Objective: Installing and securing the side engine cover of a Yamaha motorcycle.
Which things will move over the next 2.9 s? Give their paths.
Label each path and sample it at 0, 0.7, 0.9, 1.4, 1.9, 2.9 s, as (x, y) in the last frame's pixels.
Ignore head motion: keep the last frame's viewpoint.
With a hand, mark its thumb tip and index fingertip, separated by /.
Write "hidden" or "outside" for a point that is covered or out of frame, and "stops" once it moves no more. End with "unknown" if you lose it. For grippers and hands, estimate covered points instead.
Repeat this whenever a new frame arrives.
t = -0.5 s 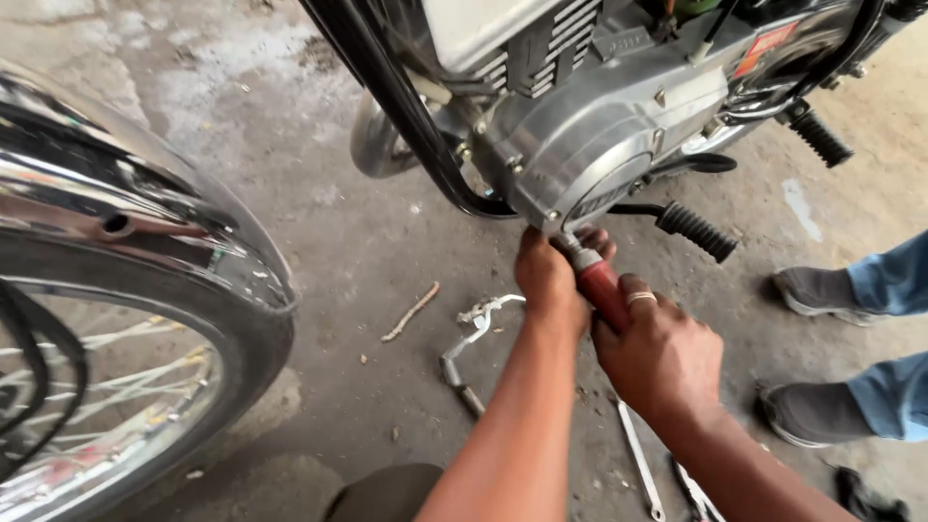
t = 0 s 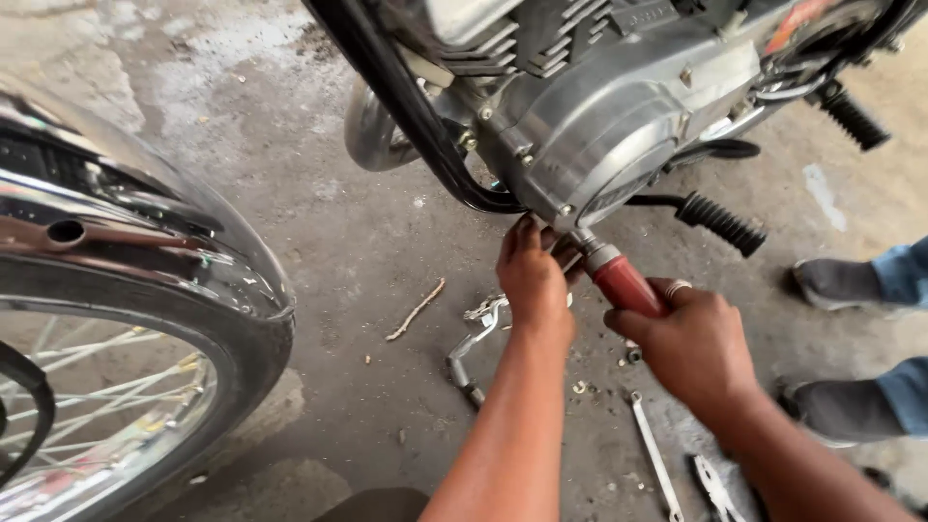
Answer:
red-handled screwdriver tool: (616, 277) (600, 270) (608, 271) (614, 266) (618, 285) (635, 303)
left hand: (529, 220)/(535, 207) (541, 222)/(564, 212) (577, 242)/(615, 248) (599, 258)/(619, 258) (609, 262)/(611, 284) (586, 209)/(608, 219)
right hand: (610, 314)/(631, 287) (601, 302)/(631, 304) (598, 291)/(626, 292) (605, 287)/(624, 283) (603, 295)/(618, 303) (633, 356)/(656, 288)

